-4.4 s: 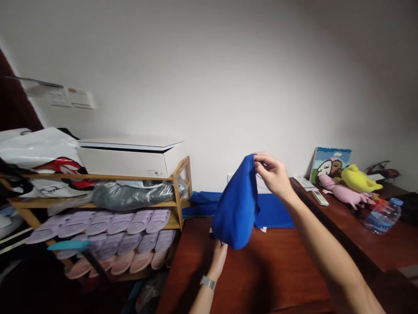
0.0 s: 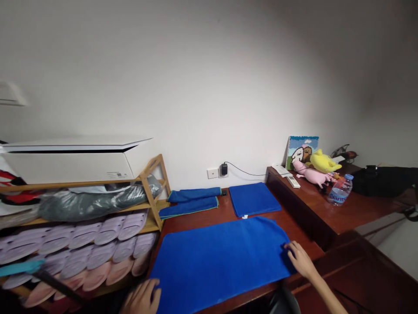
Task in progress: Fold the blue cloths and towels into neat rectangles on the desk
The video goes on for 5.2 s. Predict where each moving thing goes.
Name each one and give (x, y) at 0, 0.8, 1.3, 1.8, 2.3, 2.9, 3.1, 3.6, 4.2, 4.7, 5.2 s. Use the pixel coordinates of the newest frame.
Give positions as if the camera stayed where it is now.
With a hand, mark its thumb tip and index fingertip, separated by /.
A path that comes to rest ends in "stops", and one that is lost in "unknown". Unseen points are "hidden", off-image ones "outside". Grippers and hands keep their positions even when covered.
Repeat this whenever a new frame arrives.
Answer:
left hand: (159, 277)/(164, 273) (167, 252)/(166, 242) (172, 248)/(171, 238) (174, 247)/(172, 236) (176, 247)/(174, 236) (176, 247)/(173, 236) (174, 246)/(173, 236) (174, 247)/(172, 236) (176, 245)/(174, 233) (184, 255)/(182, 242) (191, 257)/(192, 243)
right hand: (286, 249)/(282, 248) (274, 221)/(272, 220) (264, 220)/(264, 215) (265, 223)/(265, 216) (214, 233)/(214, 221) (268, 222)/(269, 215) (270, 221)/(270, 214) (236, 232)/(236, 223) (263, 222)/(264, 215) (230, 243)/(230, 231) (260, 235)/(261, 225)

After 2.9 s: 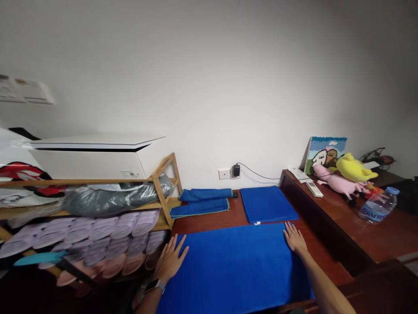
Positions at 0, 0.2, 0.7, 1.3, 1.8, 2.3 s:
left hand: (186, 248)/(184, 236) (184, 247)/(183, 236) (184, 248)/(183, 236) (186, 246)/(185, 234) (193, 258)/(192, 244) (200, 262)/(202, 246)
right hand: (283, 231)/(284, 223) (285, 230)/(286, 223) (248, 239)/(248, 228) (277, 231)/(279, 223) (241, 251)/(242, 237) (275, 246)/(275, 235)

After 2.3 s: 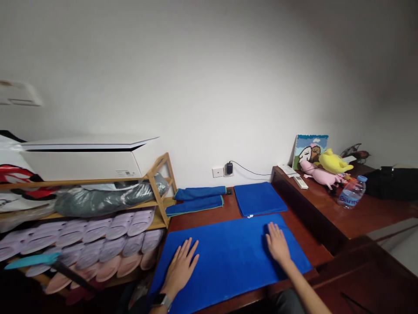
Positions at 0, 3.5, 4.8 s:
blue microfiber towel: (227, 260) (192, 263) (209, 247)
left hand: (197, 255)/(198, 240) (143, 292)/(144, 296) unknown
right hand: (266, 235)/(266, 225) (193, 213)/(196, 212) (268, 213)/(271, 214)

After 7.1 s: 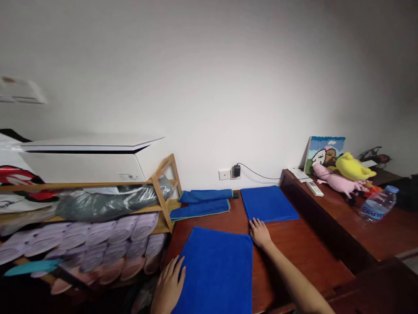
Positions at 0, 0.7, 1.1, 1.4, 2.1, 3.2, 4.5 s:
left hand: (181, 269)/(183, 257) (203, 247)/(201, 236) (206, 249)/(205, 236) (209, 245)/(208, 233) (198, 244)/(197, 233) stops
right hand: (252, 229)/(250, 221) (240, 246)/(242, 232) (237, 241)/(240, 229) (238, 240)/(240, 228) (239, 237)/(239, 226) (238, 238)/(238, 226) (240, 242)/(242, 229)

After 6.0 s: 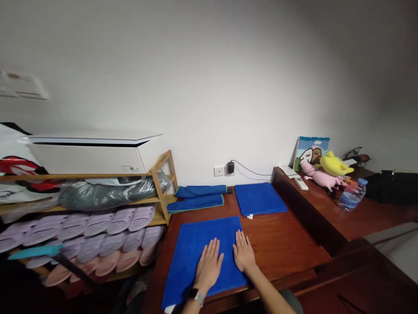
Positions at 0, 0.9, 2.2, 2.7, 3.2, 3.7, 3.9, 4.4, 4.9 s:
right hand: (234, 245)/(235, 232) (233, 258)/(235, 244) (229, 231)/(232, 221) (229, 227)/(232, 217) (229, 225)/(232, 216) (230, 225)/(232, 215) (230, 225)/(232, 216) (230, 225)/(232, 216) (230, 229)/(231, 220)

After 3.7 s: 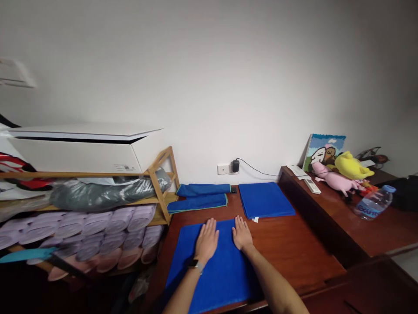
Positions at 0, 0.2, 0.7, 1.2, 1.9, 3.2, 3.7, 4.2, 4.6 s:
blue microfiber towel: (210, 262) (210, 262) (210, 262) (210, 262) (210, 262) (210, 262) (210, 270) (231, 279) (270, 250)
left hand: (216, 232)/(215, 221) (228, 233)/(227, 223) (193, 237)/(191, 226) (231, 236)/(231, 225) (189, 246)/(188, 234) (208, 286)/(212, 265) unknown
right hand: (234, 227)/(236, 217) (234, 228)/(236, 217) (234, 228)/(236, 218) (234, 233)/(235, 222) (235, 241)/(237, 229) (236, 277)/(237, 257) (257, 305)/(246, 299) (305, 269)/(287, 255) (305, 206)/(298, 205)

